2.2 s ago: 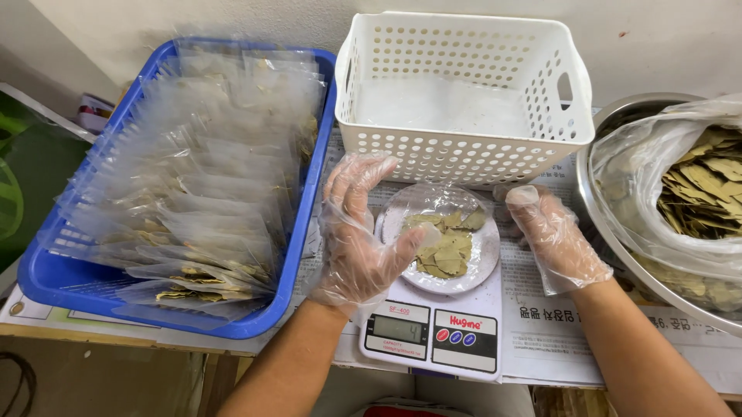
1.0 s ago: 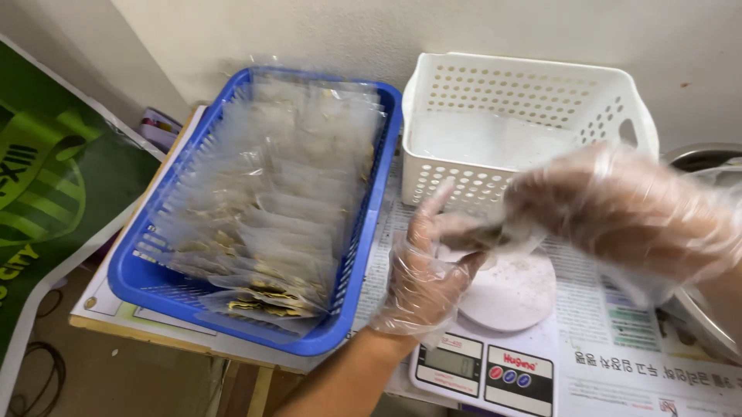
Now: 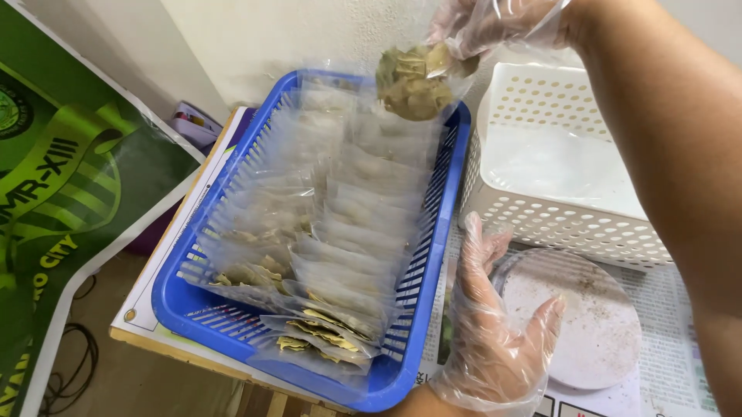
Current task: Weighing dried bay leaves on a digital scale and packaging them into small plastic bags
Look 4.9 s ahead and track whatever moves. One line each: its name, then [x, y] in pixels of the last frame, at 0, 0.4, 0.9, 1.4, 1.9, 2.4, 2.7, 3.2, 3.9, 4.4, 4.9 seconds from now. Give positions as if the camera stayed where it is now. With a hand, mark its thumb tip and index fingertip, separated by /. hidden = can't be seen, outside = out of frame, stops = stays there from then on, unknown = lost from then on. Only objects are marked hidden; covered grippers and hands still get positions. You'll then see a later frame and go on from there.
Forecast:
small clear bag of bay leaves: [417, 81] [395, 131] [387, 148] [389, 144] hidden hidden hidden hidden hidden hidden hidden
small clear plastic bag: hidden hidden hidden hidden hidden [526, 160] [586, 155] [704, 123] outside outside outside
left hand: [558, 305]/[467, 223] [556, 298]/[466, 220] [556, 297]/[468, 221] [550, 295]/[472, 221] [554, 296]/[537, 246] [538, 288]/[540, 250] [542, 289]/[542, 253] [575, 302]/[576, 265] outside outside outside
right hand: [460, 55]/[435, 44] [418, 107]/[397, 112] [387, 141]/[368, 138] [401, 129]/[391, 125] [589, 194]/[574, 138] [578, 192]/[572, 153] [611, 162]/[636, 159] outside outside outside outside

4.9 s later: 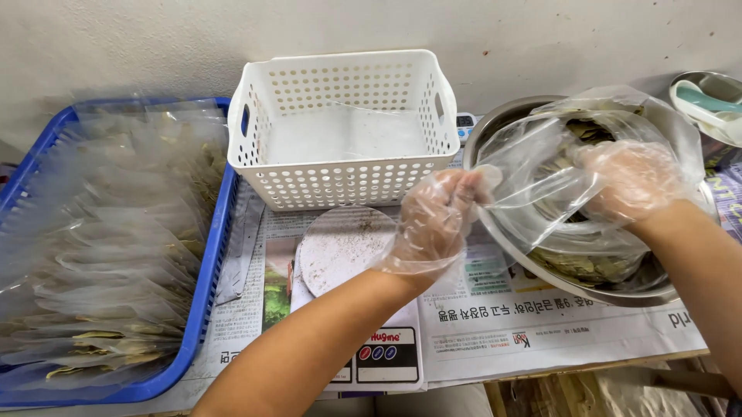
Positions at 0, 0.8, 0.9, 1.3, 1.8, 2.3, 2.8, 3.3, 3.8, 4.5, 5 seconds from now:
small clear plastic bag: [537, 197] [535, 180] [536, 176] [569, 169] [567, 154] [578, 154] [570, 140] [545, 161] [511, 192] [521, 171] [522, 167]
handful of dried bay leaves: hidden [592, 170] [602, 158] [646, 83] [596, 127] [599, 141] hidden hidden hidden hidden hidden
left hand: [477, 186]/[488, 202] [494, 161]/[494, 192] [498, 160]/[496, 191] [527, 141]/[522, 174] [533, 135]/[515, 167] [545, 133]/[554, 135] [559, 169]/[546, 128] [516, 202]/[515, 181] [501, 221]/[503, 197] [519, 209]/[500, 182] [511, 207]/[498, 171]
right hand: [577, 163]/[581, 186] [600, 156]/[603, 147] [616, 147]/[625, 137] [663, 81]/[664, 78] [613, 127]/[615, 118] [619, 117]/[631, 106] [614, 90]/[613, 96] [565, 110]/[570, 113] [528, 153]/[511, 154] [597, 159]/[607, 185] [616, 158]/[618, 166]

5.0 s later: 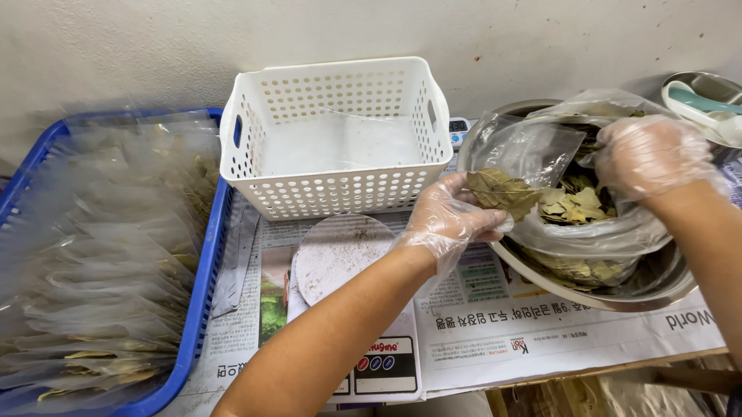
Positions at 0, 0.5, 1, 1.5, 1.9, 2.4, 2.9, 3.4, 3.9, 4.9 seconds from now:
small clear plastic bag: [518, 176] [510, 177] [513, 180] [549, 188] [553, 185] [567, 183] [568, 187] [559, 182] [536, 210] [352, 263]
handful of dried bay leaves: hidden hidden [612, 135] [653, 65] [591, 103] [602, 103] [569, 159] [562, 174] hidden hidden
left hand: [508, 217]/[494, 180] [505, 216]/[492, 180] [504, 216]/[492, 180] [528, 228]/[494, 181] [538, 223]/[502, 181] [556, 216]/[518, 176] [572, 220]/[544, 176] [536, 216]/[513, 173] [532, 235]/[529, 213] [282, 229]/[276, 211]
right hand: [613, 164]/[616, 171] [563, 179]/[570, 146] [612, 131]/[629, 120] [666, 72]/[669, 42] [600, 105]/[626, 78] [621, 96]/[659, 73] [595, 130]/[583, 128] [609, 130]/[597, 124] [549, 153]/[527, 166] [381, 248]/[390, 206]

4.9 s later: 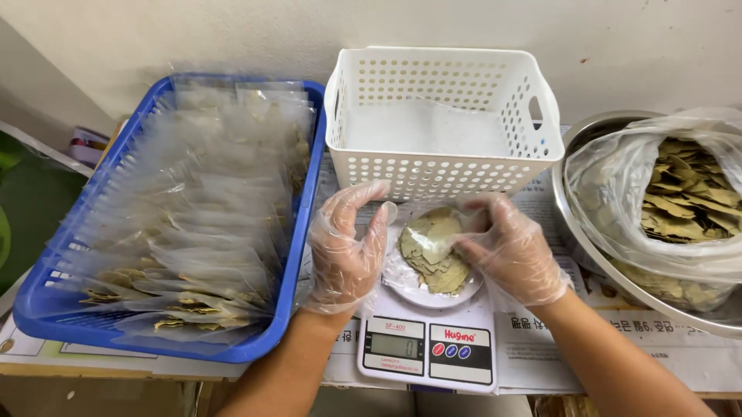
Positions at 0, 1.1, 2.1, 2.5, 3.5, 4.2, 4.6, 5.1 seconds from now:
small clear plastic bag: [436, 249] [436, 248] [427, 210] [267, 43] [293, 86] [277, 113] hidden hidden
left hand: [387, 205]/[386, 187] [438, 304]/[408, 198] [417, 227]/[404, 198] [421, 229]/[403, 193] [419, 241]/[405, 194] [419, 243]/[408, 196] [419, 249]/[408, 197] [444, 274]/[441, 224]
right hand: [455, 240]/[470, 199] [473, 217]/[480, 213] [444, 149]/[451, 165] [349, 22]/[330, 25] [315, 54]/[297, 69] [284, 96]/[294, 108] [363, 80]/[355, 66] [505, 256]/[504, 230]

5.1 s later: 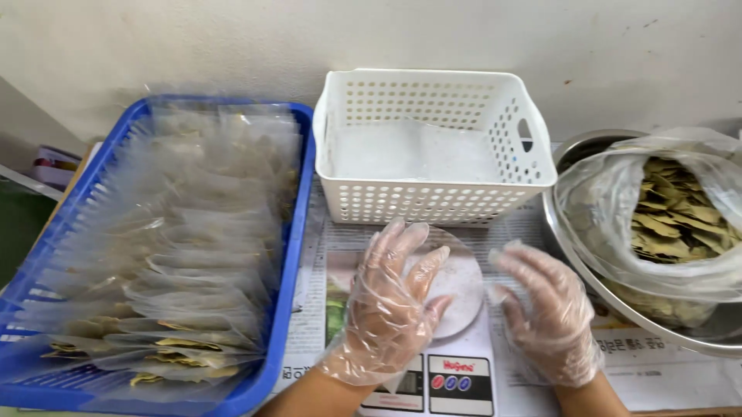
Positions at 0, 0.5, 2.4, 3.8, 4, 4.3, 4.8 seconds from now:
small clear plastic bag: hidden hidden [630, 219] [664, 209] [629, 210] [622, 195] [630, 185]
handful of dried bay leaves: hidden hidden hidden hidden [667, 191] [689, 180] [704, 158]
left hand: [445, 303]/[440, 250] [447, 138]/[439, 88] [582, 199]/[572, 232] [616, 187]/[622, 225] [582, 195]/[594, 227] [576, 188]/[583, 197] [585, 177]/[606, 203]
right hand: [509, 284]/[508, 259] [544, 259]/[578, 237] [726, 182]/[670, 220] [683, 220]/[658, 201] [685, 204]/[656, 192] [676, 178]/[696, 172] [706, 168]/[706, 151]

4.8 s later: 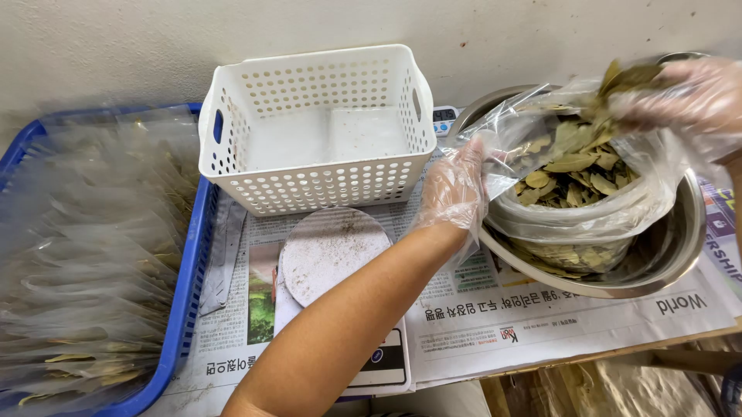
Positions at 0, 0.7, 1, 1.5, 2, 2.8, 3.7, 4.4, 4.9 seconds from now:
small clear plastic bag: [522, 139] [530, 140] [542, 138] [533, 129] [529, 123] [523, 172] [510, 211] [512, 224] [487, 195]
handful of dried bay leaves: [612, 102] [635, 77] [648, 61] [624, 78] [567, 116] [523, 172] hidden hidden hidden
left hand: [478, 137]/[505, 161] [483, 136]/[508, 169] [492, 137]/[526, 164] [482, 130]/[518, 157] [513, 131]/[517, 138] [548, 201]/[509, 153] [509, 209]/[510, 163] [521, 240]/[513, 195] [474, 218]/[461, 174]
right hand: [612, 112]/[616, 95] [668, 75]/[641, 87] [654, 72]/[652, 77] [643, 95]/[633, 100] [597, 114]/[589, 108] [526, 155]/[510, 141] [552, 207]/[525, 207] [548, 202]/[511, 209] [558, 180]/[549, 155]

